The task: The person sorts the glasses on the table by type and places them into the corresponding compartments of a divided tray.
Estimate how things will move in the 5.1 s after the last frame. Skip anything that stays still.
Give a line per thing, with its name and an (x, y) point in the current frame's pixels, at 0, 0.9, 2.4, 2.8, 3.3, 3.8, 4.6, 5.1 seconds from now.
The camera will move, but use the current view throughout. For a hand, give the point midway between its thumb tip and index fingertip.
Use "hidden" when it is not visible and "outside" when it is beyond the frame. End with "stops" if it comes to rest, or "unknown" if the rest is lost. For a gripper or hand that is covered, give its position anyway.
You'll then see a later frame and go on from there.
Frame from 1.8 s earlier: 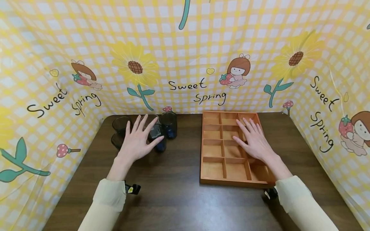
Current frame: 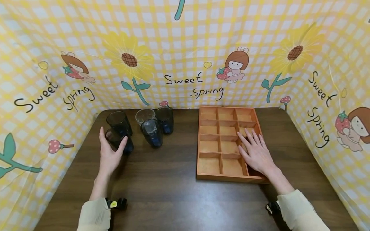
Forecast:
dark tinted glass: (120, 141) (119, 140) (131, 142) (135, 141) (146, 138) (171, 137) (191, 131) (196, 124)
left hand: (109, 131) (115, 135) (126, 134) (130, 133) (140, 131) (165, 131) (184, 123) (190, 118)

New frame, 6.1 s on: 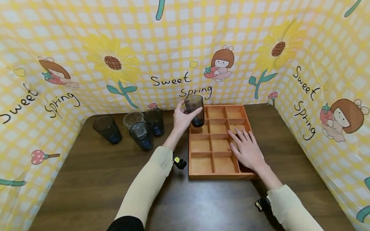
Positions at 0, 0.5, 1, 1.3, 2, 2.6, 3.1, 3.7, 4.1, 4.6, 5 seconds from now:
left hand: (188, 104) (188, 100) (189, 98) (191, 100) (191, 104) (191, 105) (188, 106) (184, 103) (181, 105) (164, 109) (140, 119)

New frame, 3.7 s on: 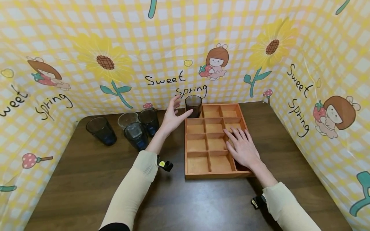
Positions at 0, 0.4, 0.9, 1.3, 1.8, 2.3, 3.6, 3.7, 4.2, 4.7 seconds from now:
left hand: (179, 102) (176, 104) (158, 109) (134, 119) (120, 128) (108, 133) (93, 131) (94, 131) (99, 128) (99, 128)

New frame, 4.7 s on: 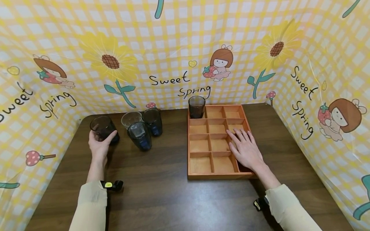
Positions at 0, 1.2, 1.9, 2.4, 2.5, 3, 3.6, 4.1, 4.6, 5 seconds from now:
dark tinted glass: (105, 130) (106, 138) (111, 143) (116, 143) (118, 143) (122, 142) (141, 141) (168, 140) (176, 135) (182, 132)
left hand: (102, 127) (98, 134) (106, 140) (112, 139) (113, 139) (117, 139) (136, 139) (162, 138) (171, 132) (176, 130)

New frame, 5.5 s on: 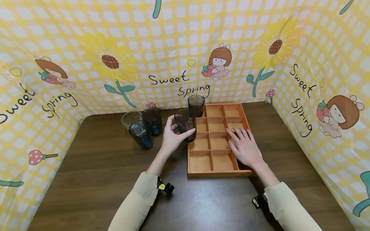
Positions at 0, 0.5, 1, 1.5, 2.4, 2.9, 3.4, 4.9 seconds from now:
dark tinted glass: (186, 124) (190, 121) (194, 118) (198, 116) (197, 118) stops
left hand: (181, 122) (186, 119) (189, 117) (192, 114) (192, 117) (190, 119) stops

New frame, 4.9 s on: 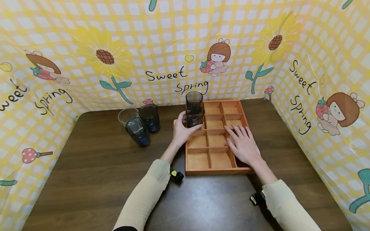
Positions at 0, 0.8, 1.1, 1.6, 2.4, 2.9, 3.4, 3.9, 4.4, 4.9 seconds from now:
left hand: (189, 118) (184, 120) (183, 123) (179, 132) (158, 139) (135, 139) (126, 135) (130, 134) (132, 132) (134, 131)

